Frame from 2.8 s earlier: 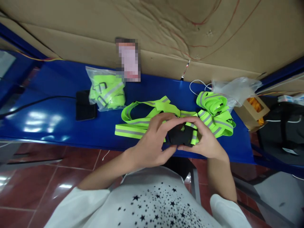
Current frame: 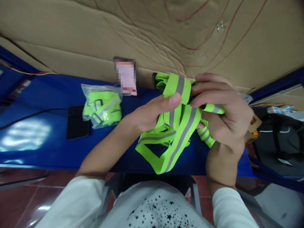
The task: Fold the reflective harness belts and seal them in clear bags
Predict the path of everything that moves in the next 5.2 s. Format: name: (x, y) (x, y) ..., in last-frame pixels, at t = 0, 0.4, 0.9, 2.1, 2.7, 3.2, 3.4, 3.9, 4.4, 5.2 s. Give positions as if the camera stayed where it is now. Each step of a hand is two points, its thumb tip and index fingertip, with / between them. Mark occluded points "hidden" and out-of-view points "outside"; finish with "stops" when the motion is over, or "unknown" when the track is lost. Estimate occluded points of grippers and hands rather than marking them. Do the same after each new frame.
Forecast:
neon green reflective harness belt: (178, 114) (172, 106) (176, 110) (176, 114) (185, 109) (190, 110) (182, 111) (181, 105) (171, 106) (183, 103)
right hand: (206, 107)/(190, 106) (201, 103)/(191, 92) (182, 117)/(183, 81) (186, 118)/(175, 96) (190, 110)/(190, 102) (199, 109)/(193, 92) (185, 117)/(175, 99) (183, 108)/(183, 91) (180, 109)/(167, 92) (191, 99)/(187, 94)

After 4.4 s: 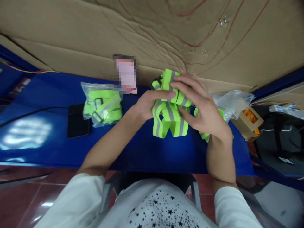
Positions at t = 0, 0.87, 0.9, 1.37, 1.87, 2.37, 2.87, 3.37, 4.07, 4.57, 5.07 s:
neon green reflective harness belt: (172, 104) (184, 101) (182, 101) (177, 95) (173, 95) (168, 120) (163, 123) (167, 132) (164, 129) (159, 115) (161, 118)
clear zip bag: (233, 101) (233, 101) (233, 101) (233, 101) (233, 101) (233, 101) (243, 94) (172, 100) (166, 98) (150, 83) (160, 92)
left hand: (176, 92)/(181, 85) (178, 85)/(191, 98) (177, 80)/(191, 95) (179, 102)/(182, 95) (173, 91)/(172, 89) (171, 122)/(170, 114) (167, 128)/(165, 116) (166, 134)/(164, 120) (165, 128)/(165, 119) (158, 117)/(156, 106) (159, 118)/(158, 110)
right hand: (181, 107)/(168, 90) (192, 97)/(188, 91) (192, 98)/(188, 94) (191, 98)/(193, 70) (175, 91)/(174, 83) (175, 130)/(170, 111) (226, 104)/(226, 102) (176, 116)/(172, 111) (178, 124)/(169, 116) (180, 118)/(178, 113) (177, 121)/(174, 119)

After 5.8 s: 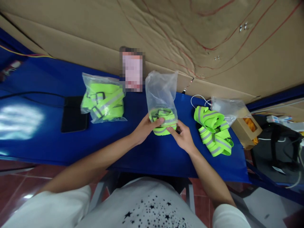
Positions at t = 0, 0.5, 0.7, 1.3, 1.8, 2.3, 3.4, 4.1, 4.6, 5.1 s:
neon green reflective harness belt: (163, 121) (166, 121) (164, 117) (164, 115) (166, 114) (162, 105) (162, 133) (160, 135) (161, 133) (163, 132)
clear zip bag: (161, 97) (160, 103) (159, 103) (162, 111) (167, 116) (163, 106) (163, 128) (159, 127) (161, 131) (166, 129)
left hand: (164, 119)/(164, 112) (169, 126)/(170, 121) (168, 124)/(169, 120) (172, 129)/(171, 126) (170, 127)/(175, 131) (159, 132)/(154, 117) (165, 123)/(167, 111) (163, 118)/(166, 117) (148, 102)/(163, 106) (151, 107)/(160, 109)
right hand: (166, 129)/(168, 124) (175, 121)/(174, 124) (173, 124)/(175, 119) (167, 130)/(175, 114) (168, 123)/(177, 116) (168, 131)/(176, 108) (179, 120)/(177, 113) (178, 122)/(179, 119) (178, 119)/(177, 119) (181, 120)/(178, 121)

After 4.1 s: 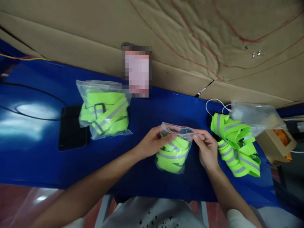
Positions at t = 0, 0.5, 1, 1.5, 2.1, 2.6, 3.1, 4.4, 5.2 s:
neon green reflective harness belt: (173, 153) (173, 148) (176, 148) (172, 157) (170, 163) (170, 165) (172, 169) (175, 169) (177, 171)
clear zip bag: (174, 148) (173, 144) (177, 144) (173, 152) (171, 159) (171, 161) (173, 166) (176, 166) (178, 166)
left hand: (178, 135)/(180, 130) (160, 116)/(177, 117) (163, 119)/(173, 119) (173, 132)/(173, 132) (169, 132)/(167, 136) (168, 133)/(164, 137) (176, 143)/(172, 141) (174, 141)/(173, 141) (174, 140)/(169, 141)
right hand: (194, 135)/(194, 131) (195, 133)/(192, 130) (199, 134)/(194, 133) (200, 139)/(193, 142) (195, 141)/(193, 140) (193, 142)/(192, 144) (191, 144)/(191, 146) (190, 145)/(190, 145) (190, 146)/(192, 148)

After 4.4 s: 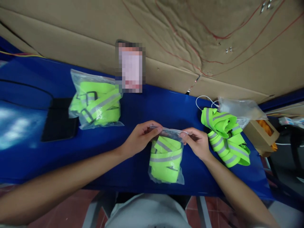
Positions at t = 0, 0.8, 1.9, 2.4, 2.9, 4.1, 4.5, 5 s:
neon green reflective harness belt: (166, 159) (168, 160) (166, 165) (165, 168) (165, 170) (164, 172) stops
clear zip bag: (167, 156) (169, 156) (167, 162) (166, 164) (165, 165) (165, 168) stops
left hand: (164, 129)/(164, 131) (164, 127)/(160, 131) (165, 133)/(161, 135) (166, 136)/(162, 137) (167, 140)/(164, 142) (166, 142)/(164, 143) stops
right hand: (181, 135)/(181, 136) (180, 136)/(183, 139) (177, 140)/(179, 141) (176, 142)/(177, 142) (174, 143)/(175, 143) (172, 144)/(173, 144) (171, 145)/(172, 145) (168, 145)/(170, 145)

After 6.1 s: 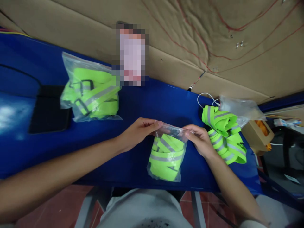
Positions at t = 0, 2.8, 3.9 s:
neon green reflective harness belt: (167, 157) (166, 149) (58, 64)
clear zip bag: (168, 153) (166, 146) (56, 58)
left hand: (165, 124)/(169, 128) (165, 125)/(166, 131) (30, 58)/(18, 47)
right hand: (183, 133)/(179, 133) (187, 127)/(182, 141) (192, 127)/(175, 126)

